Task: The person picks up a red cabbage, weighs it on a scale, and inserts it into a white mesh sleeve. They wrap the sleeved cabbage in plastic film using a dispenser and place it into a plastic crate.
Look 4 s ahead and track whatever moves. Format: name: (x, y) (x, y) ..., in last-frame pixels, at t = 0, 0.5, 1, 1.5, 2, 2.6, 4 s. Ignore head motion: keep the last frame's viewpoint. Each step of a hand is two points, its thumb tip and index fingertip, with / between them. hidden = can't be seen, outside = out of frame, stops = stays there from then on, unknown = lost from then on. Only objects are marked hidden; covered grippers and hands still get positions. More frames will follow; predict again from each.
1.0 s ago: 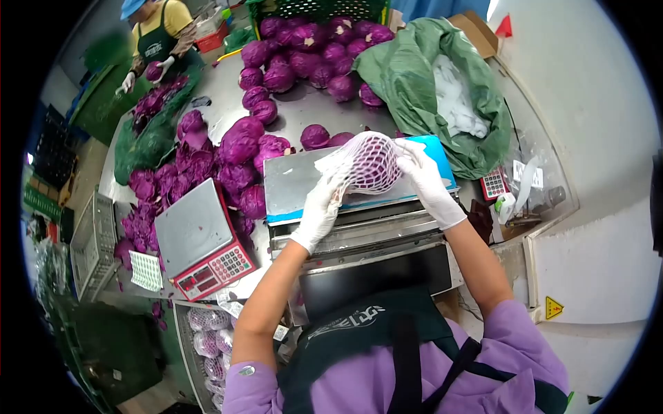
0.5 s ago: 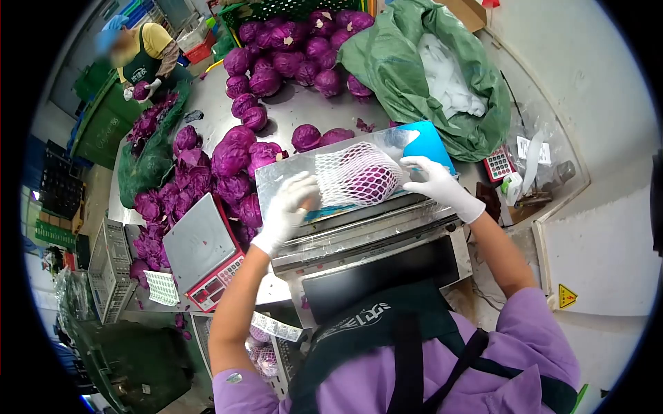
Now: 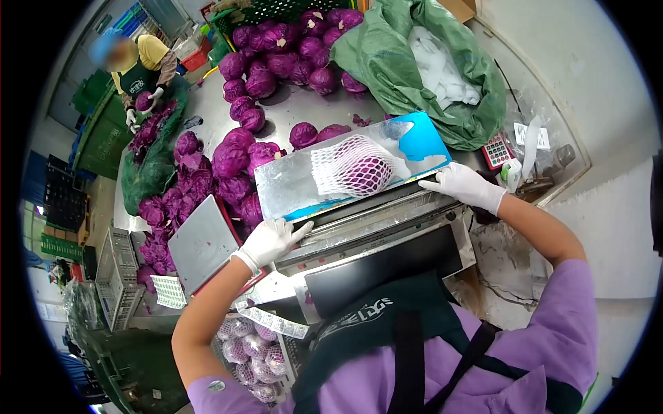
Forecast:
red cabbage in white mesh sleeve: (359, 167) (359, 167) (359, 167) (375, 248) (368, 277) (333, 298) (304, 357)
clear plastic film sheet: (368, 221) (371, 231) (355, 151) (391, 226) (390, 273) (343, 293) (290, 362)
left hand: (294, 243)/(310, 222) (288, 254)/(296, 254) (326, 142)/(322, 137) (354, 224)/(356, 249) (326, 301)/(337, 302) (258, 310)/(265, 314) (282, 313)/(298, 305)
right hand: (446, 187)/(425, 181) (463, 208)/(458, 206) (388, 137)/(382, 114) (390, 227)/(384, 249) (433, 279)/(428, 278) (404, 250)/(406, 257) (244, 356)/(254, 362)

